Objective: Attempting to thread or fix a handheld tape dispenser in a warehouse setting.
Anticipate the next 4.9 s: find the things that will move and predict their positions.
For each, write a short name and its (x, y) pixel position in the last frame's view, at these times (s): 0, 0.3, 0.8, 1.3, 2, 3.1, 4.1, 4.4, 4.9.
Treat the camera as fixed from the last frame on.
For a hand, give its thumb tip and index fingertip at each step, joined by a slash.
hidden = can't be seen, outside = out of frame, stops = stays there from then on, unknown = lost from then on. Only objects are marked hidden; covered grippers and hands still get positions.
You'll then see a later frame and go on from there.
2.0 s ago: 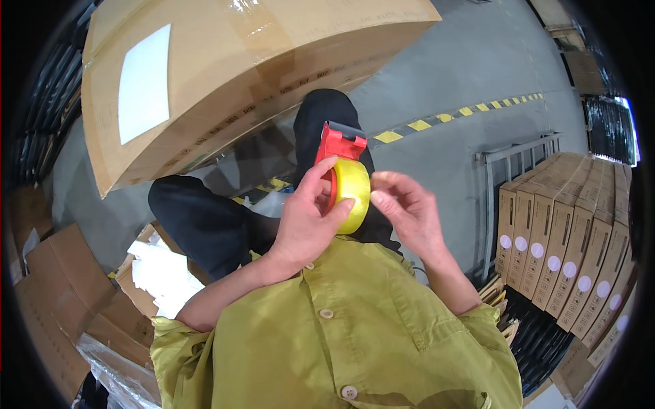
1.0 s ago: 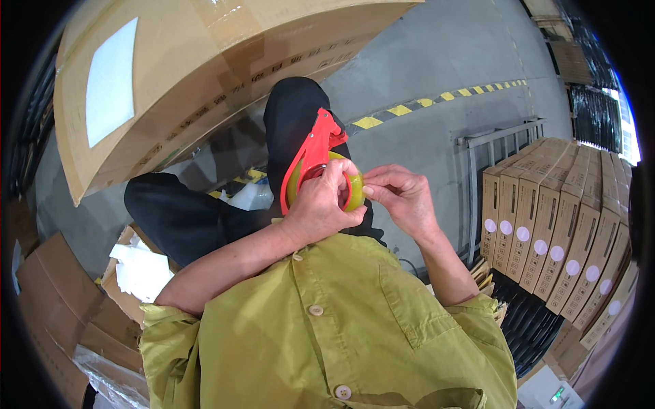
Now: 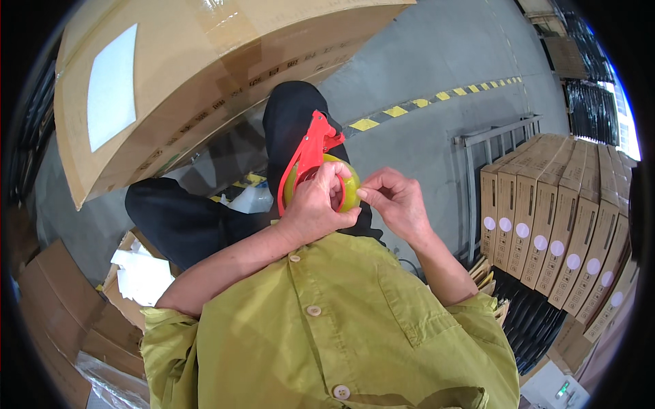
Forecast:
red tape dispenser with yellow tape roll: (316, 170) (314, 168) (317, 169) (316, 169) (323, 165) (315, 156) (313, 195) (313, 192) (313, 190)
left hand: (356, 212)/(344, 176) (354, 207)/(341, 173) (359, 208)/(345, 175) (355, 212)/(345, 179) (334, 194)/(325, 152) (297, 167)/(298, 146) (297, 191)/(309, 176) (299, 182)/(309, 174) (298, 180)/(308, 169)
right hand: (361, 190)/(366, 192) (362, 186)/(364, 189) (366, 192)/(364, 186) (367, 196)/(366, 190) (362, 188)/(359, 173) (314, 185)/(311, 172) (325, 206)/(314, 167) stops

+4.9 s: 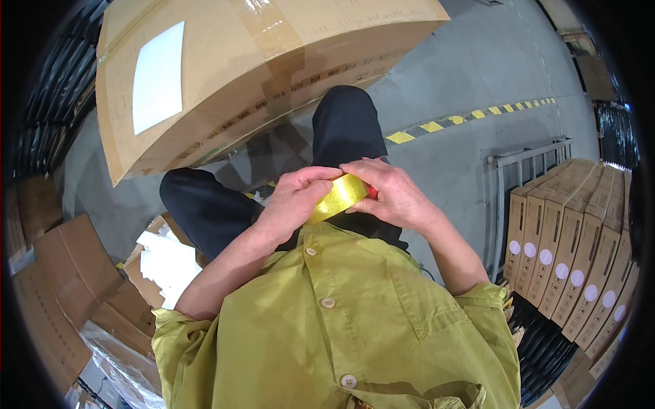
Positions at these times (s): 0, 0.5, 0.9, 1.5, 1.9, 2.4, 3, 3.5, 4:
left hand: (330, 184)/(341, 174) (354, 212)/(346, 161) (332, 156)/(340, 148) (324, 143)/(339, 151) (332, 141)/(343, 155) (334, 144)/(346, 157) stops
right hand: (353, 207)/(348, 170) (367, 194)/(363, 168) (384, 175)/(384, 162) (368, 164)/(366, 153) (363, 168)/(359, 160) (370, 170)/(362, 164) (373, 173)/(364, 167) (365, 175)/(363, 171) (369, 172)/(364, 158)

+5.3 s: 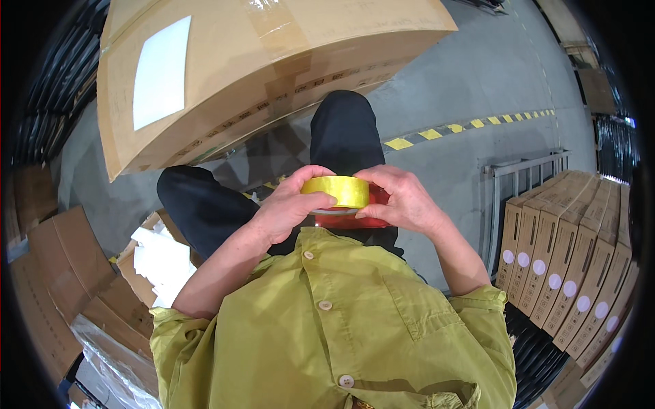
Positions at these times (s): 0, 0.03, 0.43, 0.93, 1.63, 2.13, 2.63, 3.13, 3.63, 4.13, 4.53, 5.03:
left hand: (333, 201)/(336, 178) (333, 200)/(336, 177) (325, 199)/(330, 175) (331, 197)/(332, 173) (333, 195)/(332, 177) (332, 200)/(334, 172) (329, 194)/(330, 169) stops

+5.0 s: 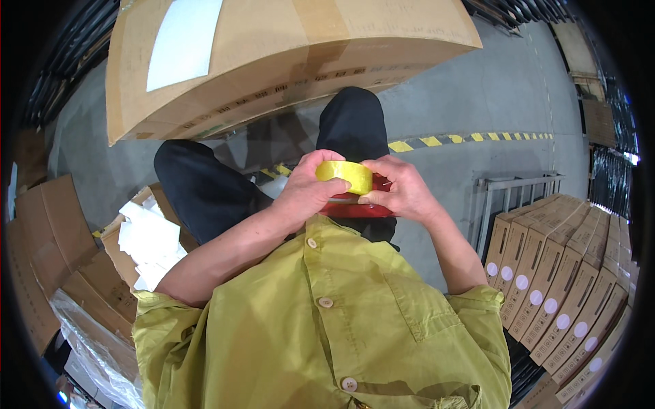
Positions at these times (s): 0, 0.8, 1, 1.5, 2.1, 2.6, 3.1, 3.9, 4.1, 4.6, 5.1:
red tape dispenser with yellow tape roll: (350, 186) (355, 181) (362, 181) (369, 184) (370, 186) (372, 185) (369, 186) (352, 184) stops
left hand: (340, 184)/(337, 162) (356, 193)/(349, 155) (365, 186)/(357, 148) (371, 186)/(365, 148) (373, 192)/(367, 160) (374, 195)/(373, 158) (363, 192)/(369, 155) (340, 190)/(344, 153) (344, 188)/(345, 158) (340, 188)/(337, 160) (339, 190)/(338, 161)
right hand: (364, 201)/(362, 167) (368, 192)/(368, 160) (382, 183)/(384, 161) (394, 177)/(392, 172) (398, 184)/(395, 179) (398, 185)/(398, 176) (391, 191)/(386, 166) (364, 201)/(365, 162) (361, 201)/(363, 160) (355, 201)/(358, 162) (355, 201)/(357, 162)

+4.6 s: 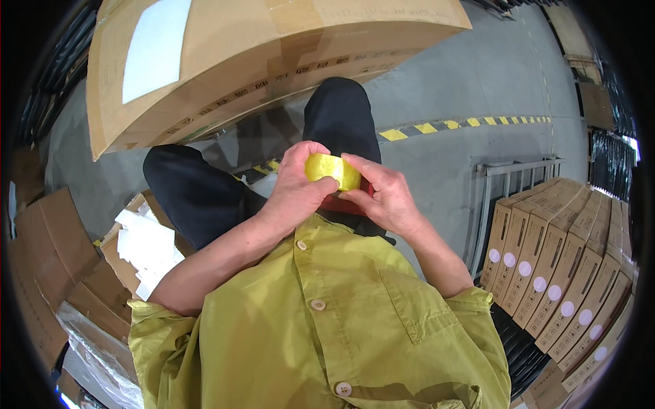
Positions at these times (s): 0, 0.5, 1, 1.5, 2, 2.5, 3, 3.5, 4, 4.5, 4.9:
red tape dispenser with yellow tape roll: (339, 180) (337, 180) (336, 177) (338, 177) (355, 177) (363, 179) stops
left hand: (329, 183)/(325, 154) (328, 185)/(325, 156) (325, 180)/(323, 149) (330, 180)/(322, 151) (359, 182)/(348, 142) (367, 190)/(359, 149) (361, 195)/(363, 154) (364, 196)/(363, 154) (365, 193)/(364, 156) (362, 198)/(360, 158) (361, 195)/(357, 155)
right hand: (345, 195)/(346, 155) (345, 195)/(345, 155) (345, 192)/(343, 152) (343, 192)/(343, 152) (381, 180)/(383, 162) (389, 180)/(389, 175) (385, 192)/(391, 186) (389, 184)/(387, 172) (386, 184)/(386, 174) (382, 179)/(380, 179) (383, 180)/(383, 180)

